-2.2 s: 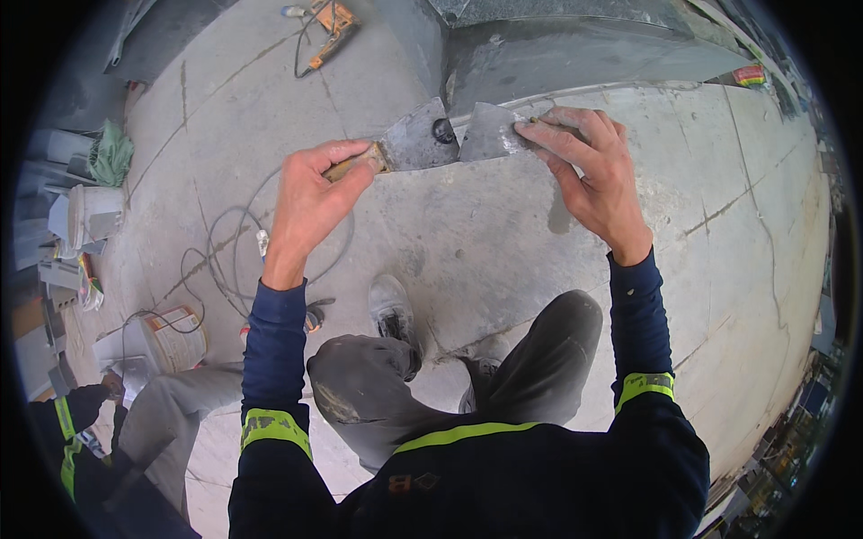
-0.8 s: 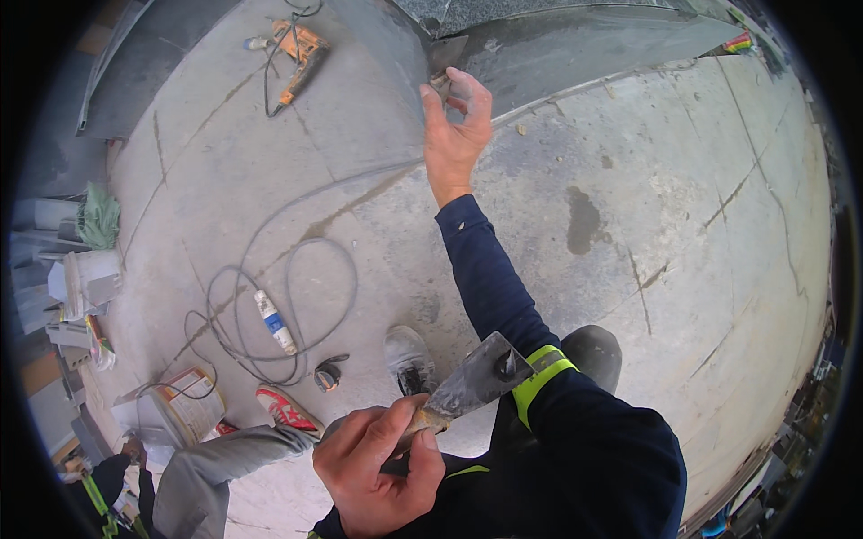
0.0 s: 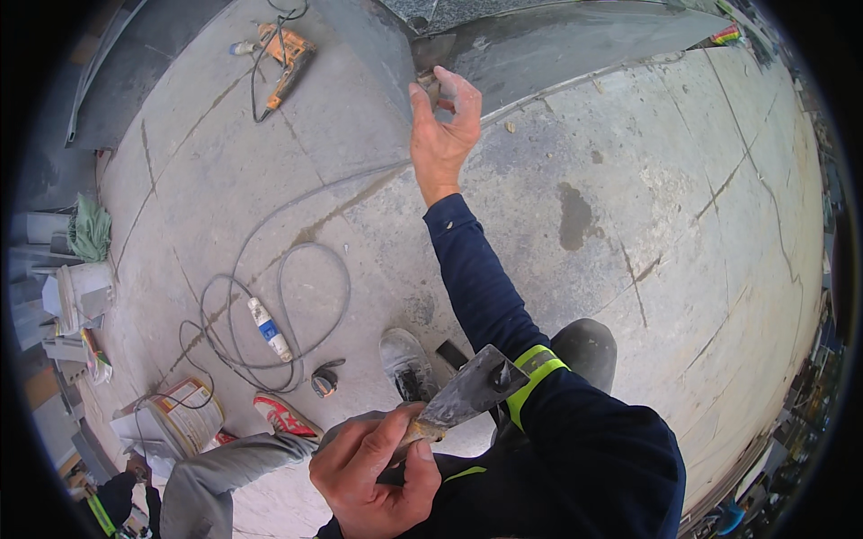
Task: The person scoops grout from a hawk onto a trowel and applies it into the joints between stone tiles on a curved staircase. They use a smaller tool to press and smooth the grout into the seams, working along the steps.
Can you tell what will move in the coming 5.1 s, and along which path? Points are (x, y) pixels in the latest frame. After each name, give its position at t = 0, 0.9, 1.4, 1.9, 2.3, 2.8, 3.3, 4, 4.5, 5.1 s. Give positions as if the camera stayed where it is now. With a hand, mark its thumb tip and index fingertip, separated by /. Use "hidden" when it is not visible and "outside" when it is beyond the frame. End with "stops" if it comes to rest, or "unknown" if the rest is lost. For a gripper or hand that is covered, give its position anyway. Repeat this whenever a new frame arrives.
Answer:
wide putty knife with light wooden handle: (449, 407) (454, 406) (458, 409) (460, 408) (465, 403) (328, 241) (332, 294) (425, 376) stops
smaller putty knife with grimy handle: (431, 81) (453, 101) (460, 69) (445, 82) (449, 103) (445, 188) (489, 111) (450, 64) (453, 69) (464, 66)
left hand: (413, 447)/(396, 406) (419, 448)/(402, 406) (423, 450)/(405, 410) (425, 449)/(409, 409) (426, 446)/(417, 408) (305, 278)/(287, 251) (310, 345)/(287, 311) (397, 419)/(384, 385) (395, 418)/(380, 382) (403, 422)/(388, 385)
right hand: (414, 90)/(434, 71) (446, 112)/(463, 89) (441, 93)/(463, 65) (431, 108)/(447, 78) (453, 133)/(461, 99) (491, 210)/(463, 183) (501, 138)/(500, 107) (436, 83)/(459, 54) (440, 88)/(459, 60) (447, 95)/(468, 61)

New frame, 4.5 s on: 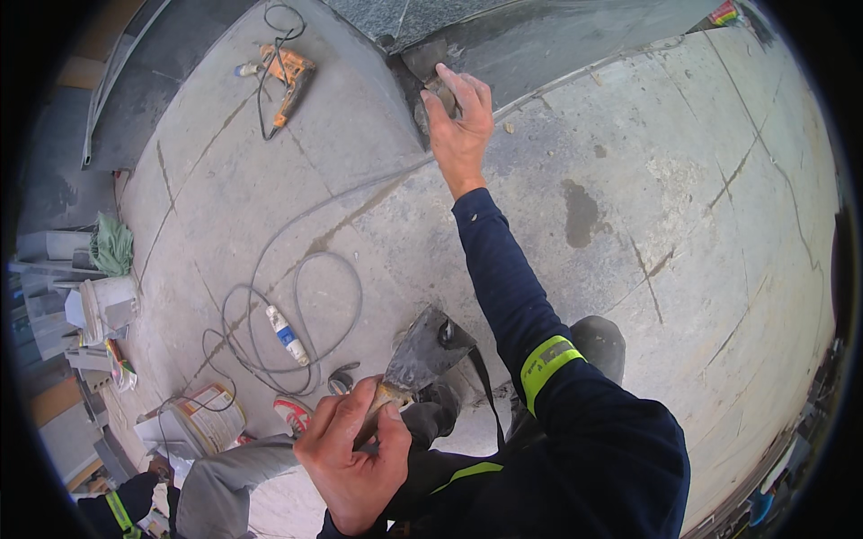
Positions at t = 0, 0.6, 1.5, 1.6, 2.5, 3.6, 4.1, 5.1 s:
wide putty knife with light wooden handle: (410, 371) (410, 374) (409, 374) (408, 374) (415, 378) (479, 403) (461, 346) (454, 383)
smaller putty knife with grimy handle: (434, 78) (441, 75) (425, 86) (424, 86) (422, 103) outside outside outside
left hand: (381, 412)/(367, 378) (388, 417)/(373, 380) (387, 416)/(371, 381) (386, 415)/(370, 380) (390, 420)/(376, 386) (442, 450)/(435, 410) (438, 393)/(415, 360) (461, 434)/(435, 416)
right hand: (425, 97)/(438, 69) (429, 104)/(445, 70) (420, 118)/(431, 81) (420, 118)/(430, 81) (425, 131)/(431, 95) unknown

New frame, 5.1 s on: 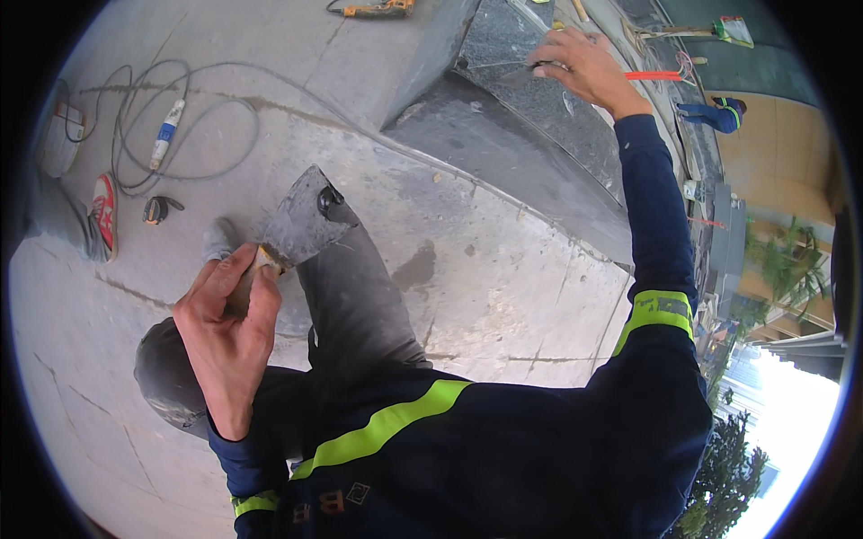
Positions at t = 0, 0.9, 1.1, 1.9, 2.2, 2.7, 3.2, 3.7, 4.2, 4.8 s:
wide putty knife with light wooden handle: (286, 240) (293, 237) (292, 238) (387, 218) (439, 243) (389, 237) (390, 235) (391, 235) (399, 228) (417, 178)
smaller putty knife with grimy handle: (523, 71) (497, 64) (495, 63) (516, 110) (520, 215) (502, 52) (487, 58) (485, 51) (501, 47) (525, 52)
left hand: (258, 277)/(250, 253) (270, 272)/(260, 249) (272, 274)/(261, 249) (362, 239)/(365, 228) (405, 257)/(411, 237) (363, 261)/(365, 243) (363, 260)/(365, 245) (361, 257)/(368, 239) (371, 253)/(372, 236) (373, 207)/(378, 175)
right hand: (537, 74)/(536, 60) (507, 57)/(499, 50) (511, 58)/(502, 51) (527, 115)/(516, 100) (531, 206)/(518, 189) (510, 50)/(506, 43) (495, 47)/(489, 43) (493, 44)/(487, 37) (510, 44)/(509, 39) (534, 45)/(539, 46)

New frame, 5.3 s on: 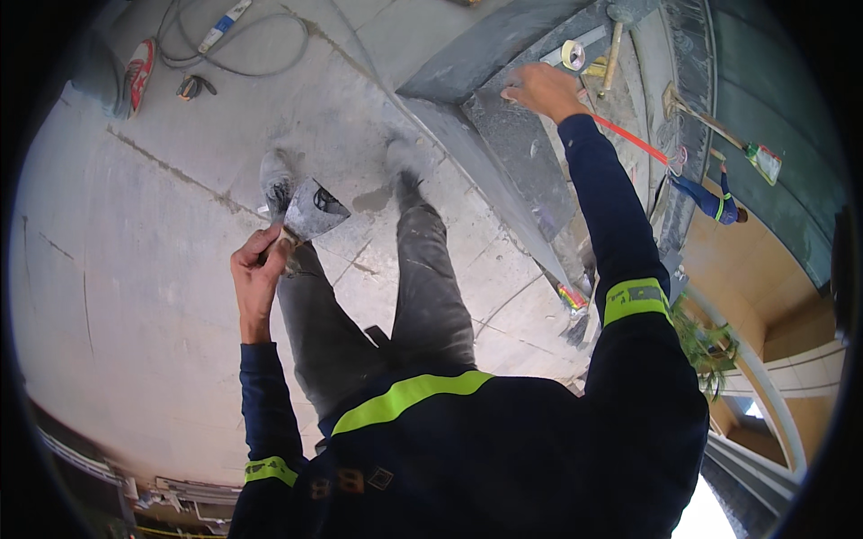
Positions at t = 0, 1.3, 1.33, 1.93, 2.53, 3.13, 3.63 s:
wide putty knife with light wooden handle: (302, 224) (389, 168) (389, 167) (387, 152) (412, 137) (407, 167) (416, 179)
smaller putty knife with grimy handle: (510, 92) (456, 25) (455, 24) (464, 54) (440, 55) (453, 57) (458, 76)
left hand: (283, 242)/(285, 226) (386, 191)/(387, 178) (386, 189)/(387, 176) (381, 170)/(384, 159) (403, 156)/(404, 147) (404, 190)/(402, 176) (412, 199)/(411, 189)
right hand: (508, 92)/(511, 84) (484, 21)/(475, 4) (484, 14)/outside (455, 46)/(448, 22) (433, 50)/(419, 32) (447, 53)/(442, 18) (448, 73)/(439, 44)

